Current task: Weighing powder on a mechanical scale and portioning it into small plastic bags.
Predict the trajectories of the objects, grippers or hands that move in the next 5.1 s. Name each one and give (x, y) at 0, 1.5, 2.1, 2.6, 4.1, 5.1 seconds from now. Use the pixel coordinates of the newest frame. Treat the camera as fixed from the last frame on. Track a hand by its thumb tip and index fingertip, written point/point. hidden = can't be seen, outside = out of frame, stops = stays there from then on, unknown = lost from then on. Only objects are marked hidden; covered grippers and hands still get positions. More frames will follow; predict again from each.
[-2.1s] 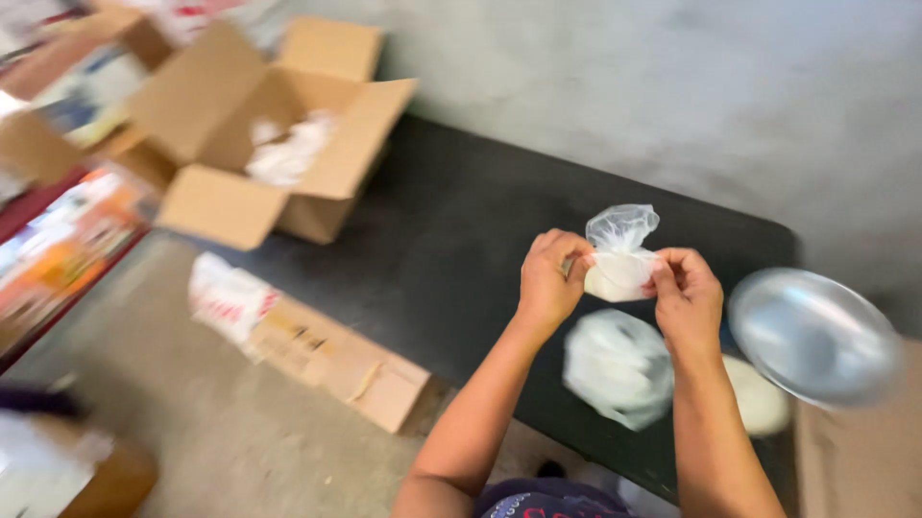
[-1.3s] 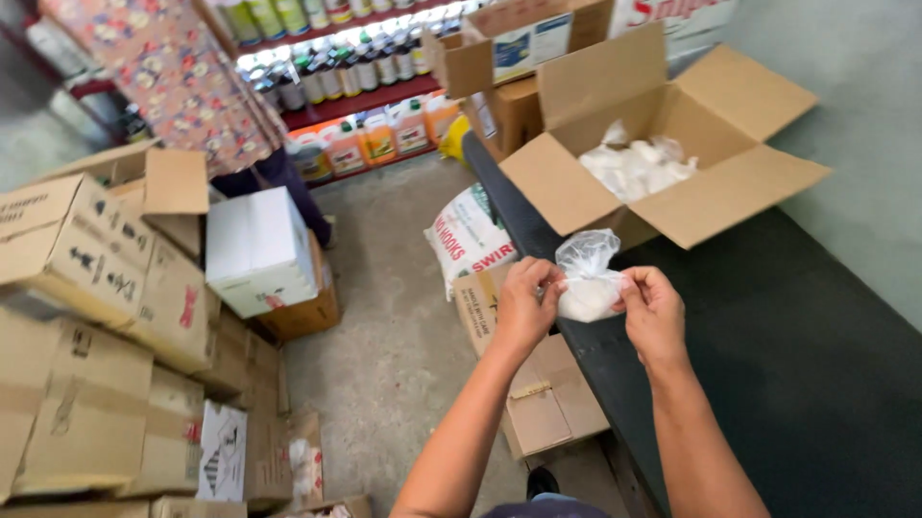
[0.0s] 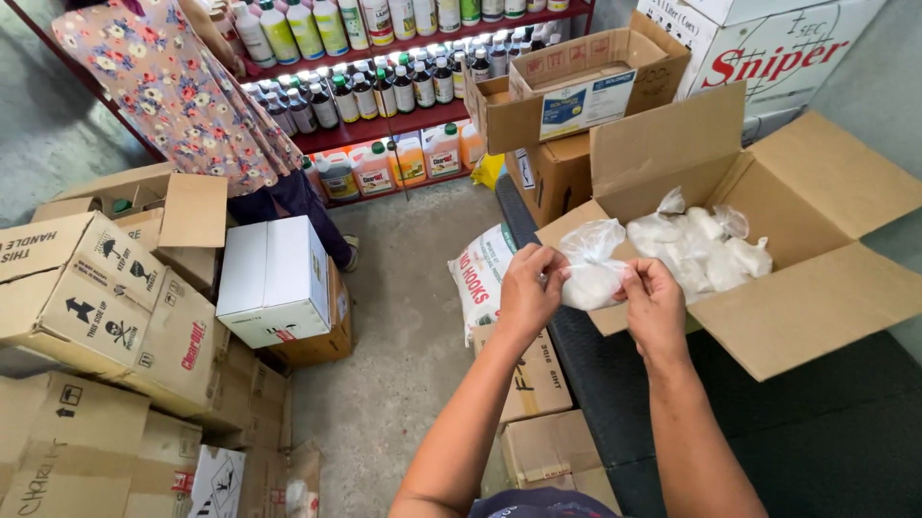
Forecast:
small tied bag of white powder: (591, 276) (709, 266) (685, 235) (717, 241) (640, 261) hidden
left hand: (566, 271)/(560, 266) (687, 250)/(689, 242) (664, 213)/(664, 206) (696, 211)/(699, 207) (642, 244)/(654, 237) (710, 456)/(741, 461)
right hand: (625, 270)/(621, 270) (741, 273)/(737, 274) (718, 245)/(713, 246) (749, 254)/(743, 257) (665, 265)/(669, 261) (720, 481)/(745, 493)

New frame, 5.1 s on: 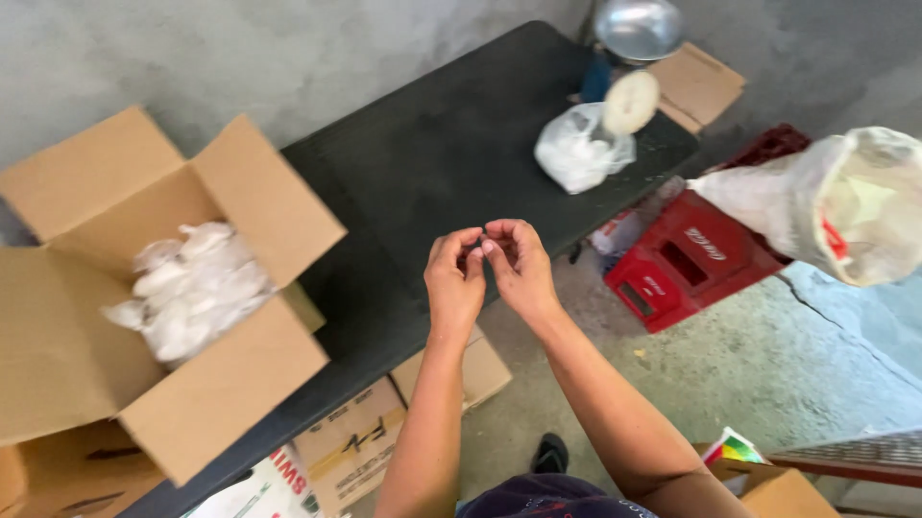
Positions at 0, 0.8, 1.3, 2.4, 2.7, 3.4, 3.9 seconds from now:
thin translucent plastic bag: hidden hidden hidden (576, 125) (564, 135) (551, 143) (516, 161)
plastic bag stuffed with spare bags: (582, 148) (582, 148) (566, 145) (586, 153) (582, 157) (581, 149) (571, 169)
left hand: (477, 250)/(477, 230) (700, 170)/(705, 160) (573, 151)/(579, 149) (559, 116)/(561, 115) (523, 124)/(524, 122) (526, 155)/(527, 151) (490, 164)/(492, 161)
right hand: (488, 243)/(491, 229) (708, 171)/(713, 163) (605, 134)/(602, 127) (586, 125)/(582, 112) (593, 135)/(599, 132) (577, 132)/(579, 122) (568, 189)/(554, 165)

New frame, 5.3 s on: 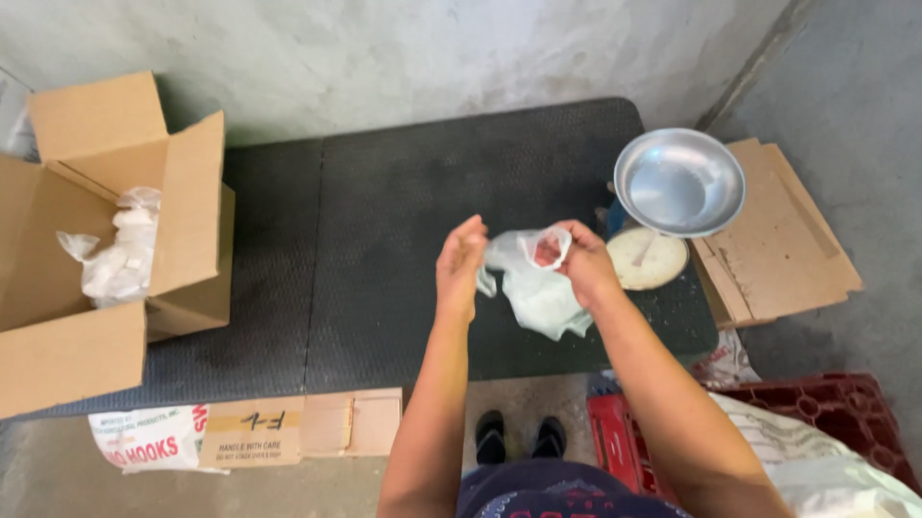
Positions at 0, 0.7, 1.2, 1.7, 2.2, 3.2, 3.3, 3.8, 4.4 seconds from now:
thin translucent plastic bag: (521, 250) (545, 255) (557, 256) (541, 275) (617, 239) (667, 153) (659, 160) (671, 163) (670, 180)
left hand: (491, 241)/(485, 221) (522, 245)/(521, 248) (544, 275)/(528, 252) (481, 232)/(492, 243) (554, 235)/(550, 224) (600, 154)/(613, 120) (598, 161)/(612, 126) (640, 188)/(652, 149) (643, 209)/(635, 196)
right hand: (549, 238)/(548, 236) (565, 234)/(566, 233) (590, 229)/(581, 226) (564, 285)/(566, 273) (691, 225)/(675, 216) (716, 182)/(732, 148) (717, 192)/(714, 162) (724, 197)/(723, 142) (727, 198)/(730, 154)

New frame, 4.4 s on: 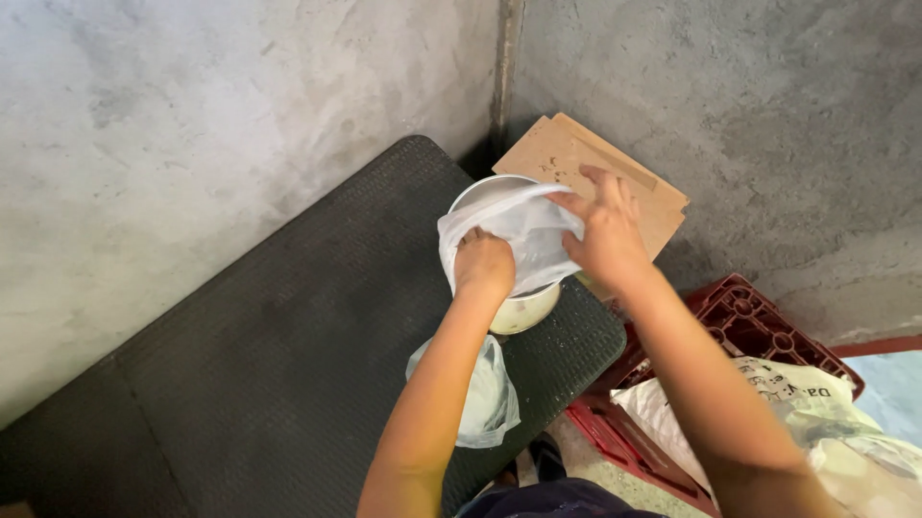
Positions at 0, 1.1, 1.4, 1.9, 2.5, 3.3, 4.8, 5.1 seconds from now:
red plastic scoop: outside outside outside outside outside (800, 463) (800, 504) (804, 495)
large white sack of powder: (814, 432) (814, 432) (814, 432) (814, 432) (814, 432) (902, 482) (814, 473) (807, 474)
left hand: (505, 262)/(490, 248) (534, 295)/(531, 264) (580, 336)/(580, 302) (721, 502)/(721, 465) outside (912, 501)/(869, 456) (809, 461)/(817, 392) (788, 474)/(753, 408)
right hand: (575, 237)/(553, 196) (562, 277)/(540, 252) (596, 338)/(591, 304) (743, 517)/(737, 475) outside (833, 514)/(840, 468) outside/(831, 514) outside/(831, 512)

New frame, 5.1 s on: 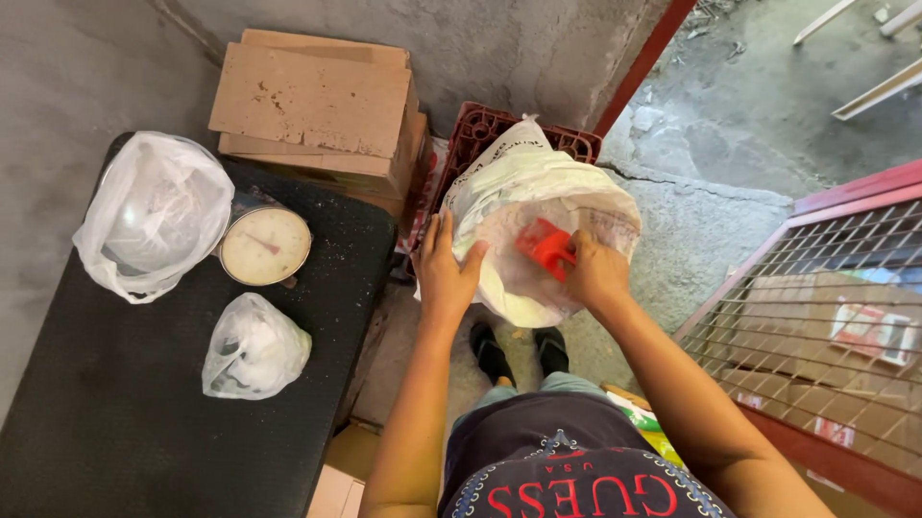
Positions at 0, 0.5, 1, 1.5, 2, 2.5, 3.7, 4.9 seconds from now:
thin translucent plastic bag: (154, 214) (154, 214) (154, 214) (154, 214) (154, 214) (154, 214) (128, 219) (122, 210)
red plastic scoop: (547, 248) (546, 228) (536, 224) (526, 229) (559, 263) (394, 278) (122, 188) (530, 251)
large white sack of powder: (540, 230) (551, 219) (542, 221) (538, 219) (537, 234) (533, 205) (533, 205) (504, 238)
left hand: (487, 245)/(445, 211) (492, 213)/(475, 195) (481, 204)/(464, 189) (475, 212)/(458, 199) (461, 250)/(440, 230) (291, 288)/(265, 270) (139, 275)/(95, 263) (409, 284)/(383, 263)
right hand: (558, 264)/(573, 247) (557, 241)/(568, 226) (549, 237)/(561, 225) (539, 242)/(549, 226) (591, 275)/(602, 260) (427, 282)/(436, 265) (117, 176)/(104, 169) (564, 255)/(570, 246)

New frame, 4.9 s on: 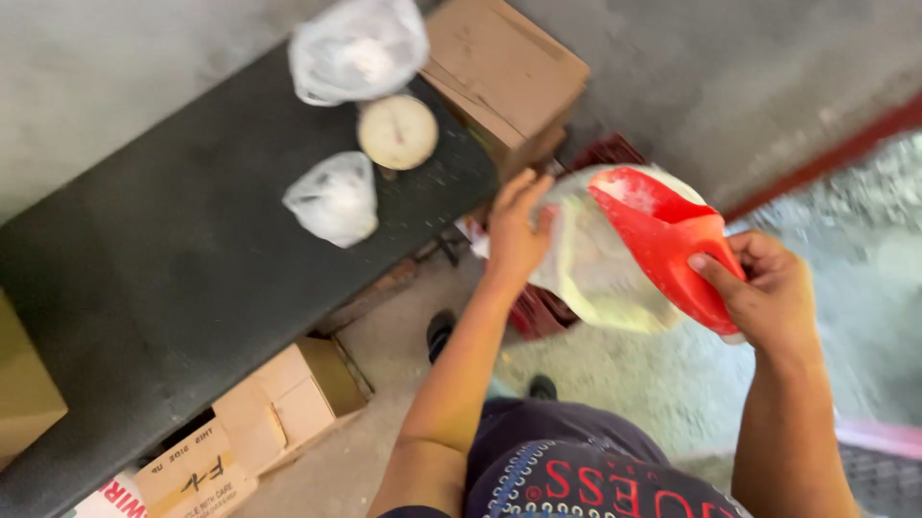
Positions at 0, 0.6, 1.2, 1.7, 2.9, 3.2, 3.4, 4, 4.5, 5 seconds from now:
red plastic scoop: (670, 242) (646, 292) (616, 263) (616, 254) (544, 159) (441, 68) (406, 39) (360, 12) (437, 53) (698, 178)
large white sack of powder: (608, 259) (623, 251) (628, 254) (631, 257) (613, 247) stops
left hand: (555, 210)/(551, 179) (585, 267)/(559, 226) (588, 265)/(576, 226) (583, 266)/(576, 228) (445, 162)/(417, 129) (361, 112)/(335, 86) (355, 104)/(325, 72) (360, 97)/(334, 73) (378, 97)/(344, 65) (564, 172)/(547, 137)
right hand: (700, 258)/(709, 255) (660, 308)/(674, 298) (624, 279)/(636, 270) (622, 268)/(632, 260) (577, 171)/(591, 158) (462, 70)/(472, 61) (426, 46)/(432, 26) (370, 35)/(371, 32) (456, 63)/(471, 53) (726, 216)/(739, 215)

